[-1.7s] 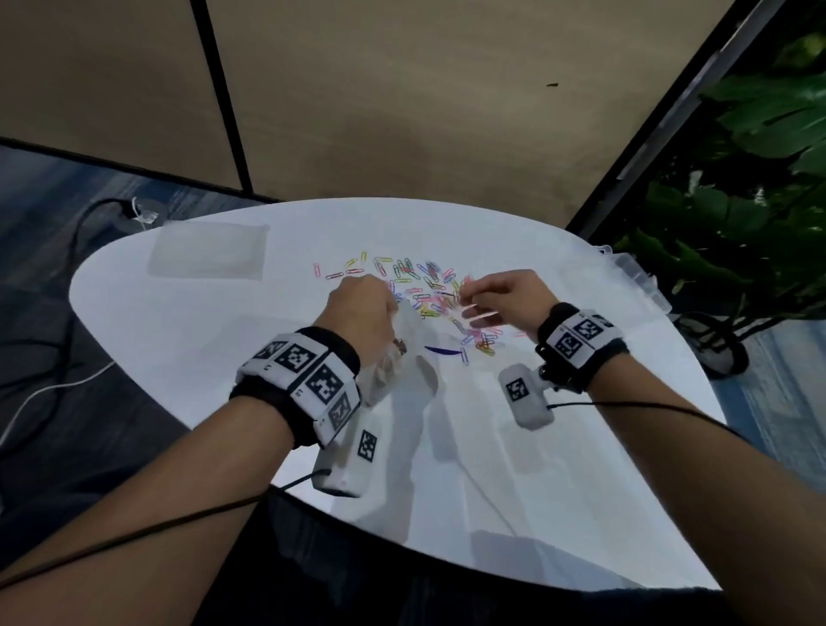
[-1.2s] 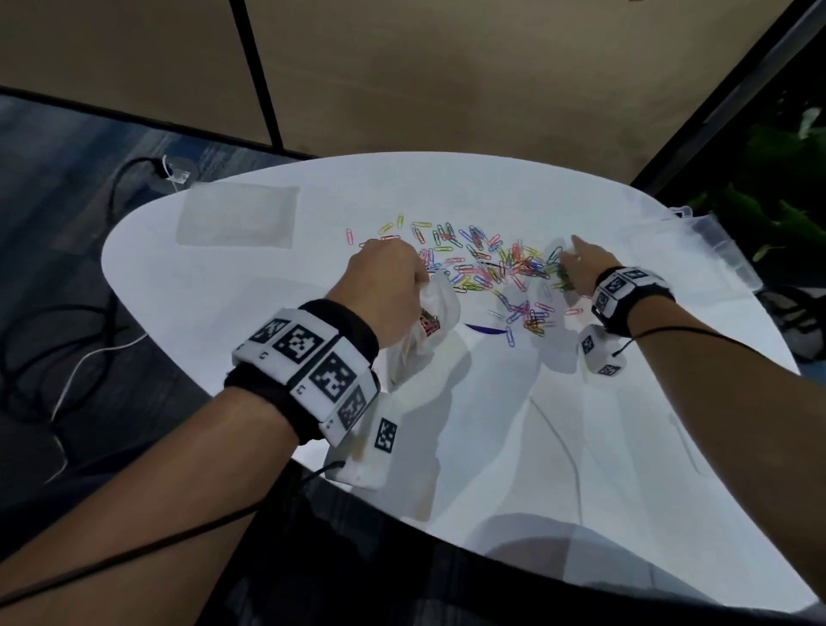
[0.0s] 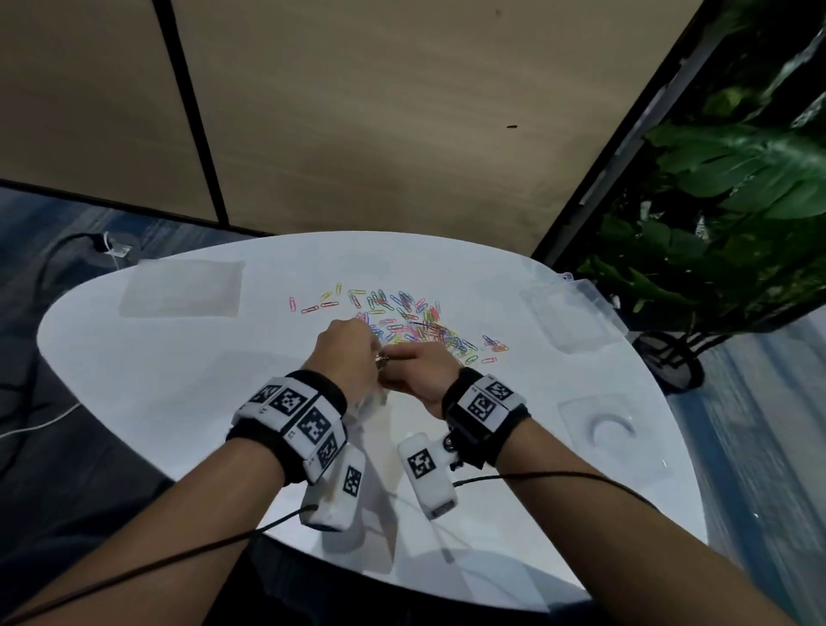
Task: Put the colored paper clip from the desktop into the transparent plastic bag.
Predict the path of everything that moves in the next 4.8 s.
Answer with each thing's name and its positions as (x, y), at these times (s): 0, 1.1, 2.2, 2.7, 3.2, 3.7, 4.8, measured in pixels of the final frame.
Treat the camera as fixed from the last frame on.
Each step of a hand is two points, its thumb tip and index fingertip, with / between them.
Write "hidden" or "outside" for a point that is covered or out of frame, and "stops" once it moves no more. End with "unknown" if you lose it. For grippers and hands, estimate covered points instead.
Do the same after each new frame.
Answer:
transparent plastic zip bag: (369, 404) (359, 385) (362, 404) (350, 381) (345, 382) (349, 383) (326, 374)
colored paper clips: (413, 323) (397, 323) (391, 320) (391, 320) (388, 324) (396, 326) (371, 329)
left hand: (368, 350)/(383, 349) (343, 349)/(359, 338) (358, 355)/(374, 361) (328, 347)/(349, 351) (324, 346)/(342, 333) (326, 350)/(349, 351) (297, 339)/(311, 335)
right hand: (379, 375)/(376, 360) (442, 351)/(433, 339) (382, 365)/(368, 362) (443, 386)/(460, 350) (438, 354)/(422, 334) (444, 342)/(445, 350) (438, 343)/(455, 330)

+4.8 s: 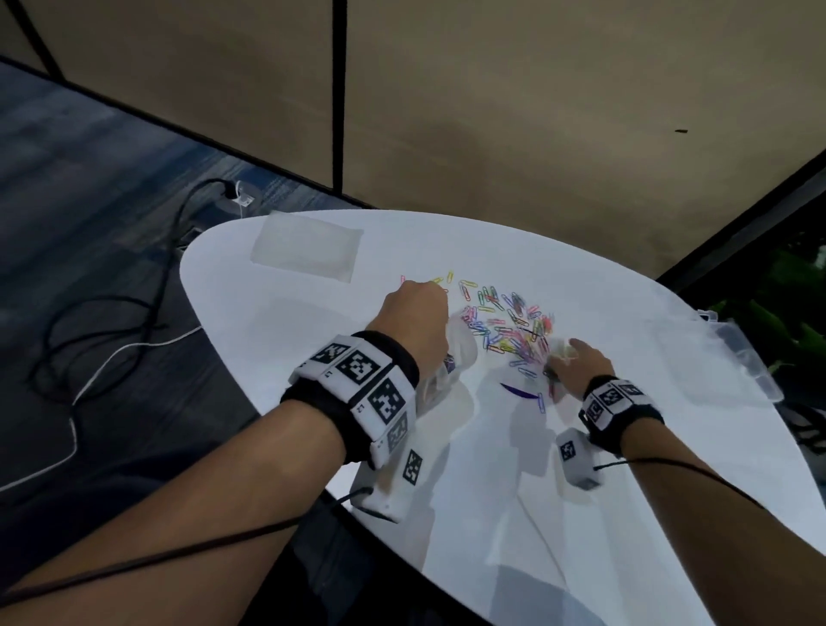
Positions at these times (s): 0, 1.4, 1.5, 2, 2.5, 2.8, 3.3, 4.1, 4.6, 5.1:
transparent plastic zip bag: (448, 365) (448, 394) (447, 394) (438, 394) (418, 368) (405, 366) (412, 366) (397, 360) (385, 344) (387, 348)
colored paper clips: (508, 328) (519, 309) (515, 309) (511, 317) (511, 317) (491, 322) (490, 319) (518, 298) (499, 298) (466, 330)
left hand: (428, 321)/(438, 320) (454, 335)/(465, 349) (454, 335)/(465, 350) (449, 337)/(464, 341) (399, 319)/(415, 317) (388, 317)/(403, 316) (397, 318)/(411, 317) (381, 310)/(397, 309) (362, 299)/(381, 298) (368, 306)/(386, 303)
right hand: (550, 357)/(569, 346) (465, 362)/(454, 356) (469, 357)/(456, 357) (468, 358)/(449, 357) (530, 419)/(555, 366) (489, 373)/(513, 341) (509, 359)/(503, 361) (428, 315)/(406, 313) (405, 307)/(395, 279) (484, 316)/(477, 312)

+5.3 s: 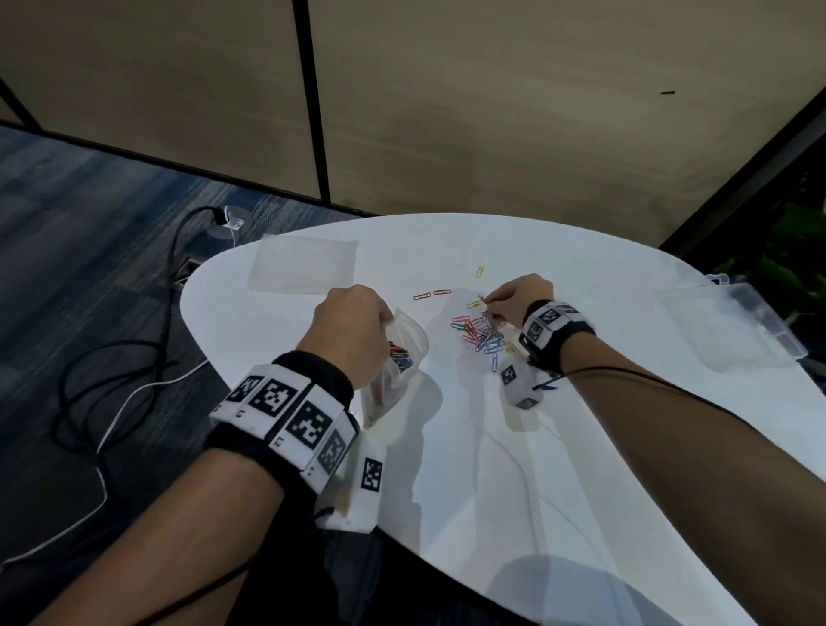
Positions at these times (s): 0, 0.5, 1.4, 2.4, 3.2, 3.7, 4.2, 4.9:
transparent plastic zip bag: (396, 365) (392, 376) (363, 361) (415, 363) (437, 392) (420, 367) (427, 365) (424, 381)
colored paper clips: (480, 330) (515, 305) (515, 305) (501, 341) (520, 327) (520, 327) (492, 341) (450, 356)
left hand: (374, 324)/(392, 319) (377, 325)/(393, 319) (331, 324)/(350, 318) (393, 328)/(408, 312) (427, 335)/(450, 348) (396, 328)/(413, 320) (399, 331)/(416, 326) (423, 333)/(433, 324)
right hand: (489, 305)/(486, 303) (408, 334)/(404, 327) (396, 333)/(406, 304) (501, 317)/(501, 311) (459, 350)/(440, 363) (535, 305)/(547, 298) (519, 327)/(517, 327) (444, 352)/(437, 345)

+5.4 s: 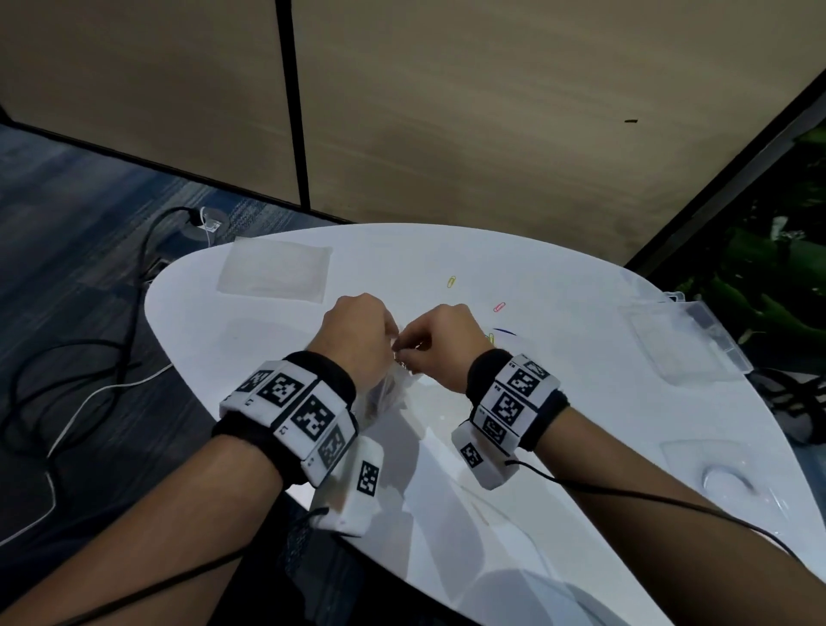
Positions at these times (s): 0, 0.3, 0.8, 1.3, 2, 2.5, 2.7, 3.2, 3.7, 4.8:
transparent plastic zip bag: (383, 391) (394, 370) (385, 362) (390, 369) (405, 373) (393, 393) (394, 368) (391, 372) (408, 375) (391, 368)
colored paper clips: (436, 355) (448, 353) (448, 353) (467, 349) (476, 381) (476, 381) (476, 381) (476, 362) (475, 381) (477, 387)
left hand: (383, 334)/(397, 332) (373, 337)/(391, 327) (356, 329)/(376, 324) (365, 333)/(382, 318) (386, 335)/(403, 327) (393, 338)/(407, 333) (371, 332)/(390, 325) (368, 333)/(386, 323) (387, 341)/(403, 328) (364, 332)/(375, 329)
right hand: (405, 351)/(394, 350) (449, 311)/(429, 308) (438, 296)/(444, 276) (447, 366)/(445, 364) (429, 355)/(426, 344) (414, 364)/(400, 367) (427, 332)/(417, 335) (471, 375)/(474, 345) (491, 386)/(483, 386) (493, 317)/(485, 312)

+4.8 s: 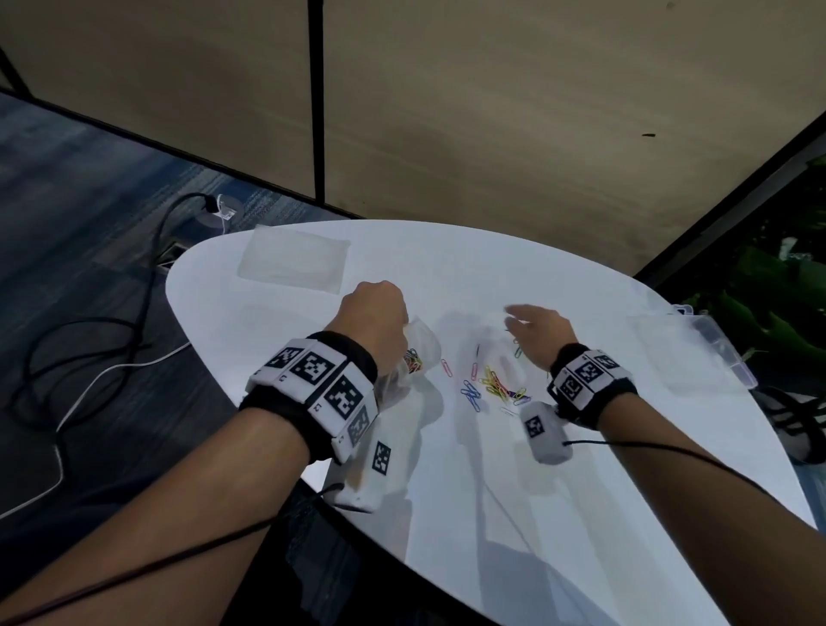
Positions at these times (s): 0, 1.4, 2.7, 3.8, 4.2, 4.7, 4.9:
transparent plastic zip bag: (412, 359) (420, 365) (415, 367) (425, 372) (422, 370) (415, 368) (412, 369)
colored paper clips: (489, 385) (498, 392) hidden (499, 415) (499, 415) (481, 406) (497, 415)
left hand: (388, 322)/(398, 320) (400, 330)/(415, 319) (393, 332)/(402, 327) (408, 336)/(414, 331) (403, 331)/(411, 329) (392, 332)/(400, 324) (392, 333)/(400, 324)
right hand: (509, 317)/(501, 312) (499, 366)/(501, 362) (470, 419)/(457, 385) (472, 353)/(472, 340) (467, 347)/(442, 342) (512, 457)/(482, 408) (529, 472)/(500, 429)

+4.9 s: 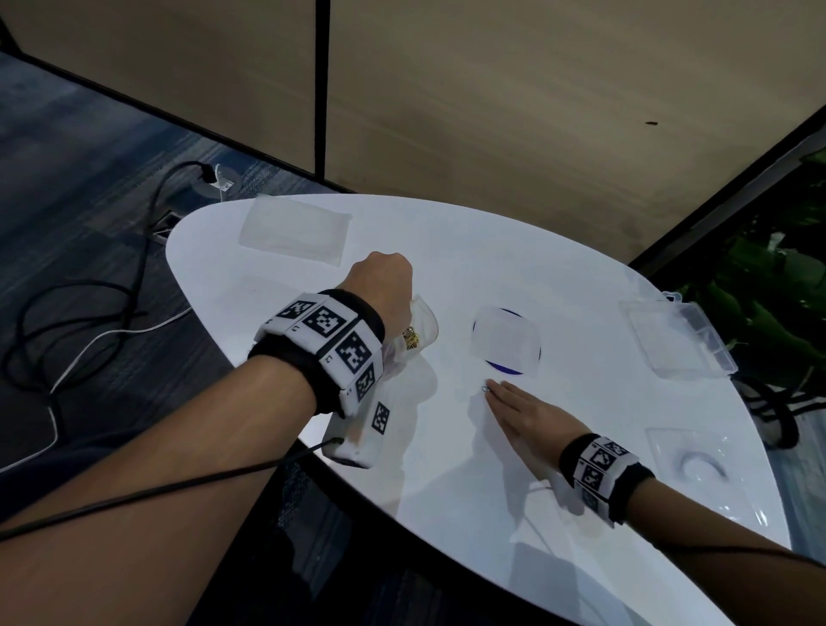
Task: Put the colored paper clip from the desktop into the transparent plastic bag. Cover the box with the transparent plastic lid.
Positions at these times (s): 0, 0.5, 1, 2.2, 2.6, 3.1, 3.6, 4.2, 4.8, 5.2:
transparent plastic zip bag: (412, 336) (417, 340) (420, 343) (425, 344) (418, 359) (436, 367) (416, 365) (401, 340) stops
colored paper clips: (489, 388) (498, 393) (505, 402) (426, 347) (431, 360) (438, 378) (419, 377) (397, 350) stops
clear plastic box: (678, 338) (678, 338) (678, 338) (678, 338) (678, 338) (678, 338) (678, 338) (678, 338) (672, 341) (602, 369)
flat empty plastic bag: (296, 228) (296, 228) (296, 228) (296, 228) (296, 228) (296, 228) (296, 228) (296, 228) (306, 234) (407, 213)
left hand: (393, 300)/(401, 293) (399, 309)/(409, 300) (409, 306)/(421, 299) (413, 308)/(429, 304) (427, 313)/(442, 319) (431, 332)/(437, 322) (399, 309)/(406, 326) (355, 281)/(359, 270) (342, 264)/(332, 254) (399, 210)/(383, 223)
right hand: (517, 443)/(492, 402) (503, 396)/(496, 400) (504, 401)/(502, 393) (488, 406)/(490, 397) (435, 366)/(438, 360) (444, 325)/(448, 316) (440, 326)/(439, 334) (562, 351)/(565, 338) (650, 365)/(650, 352) (541, 393)/(536, 374)

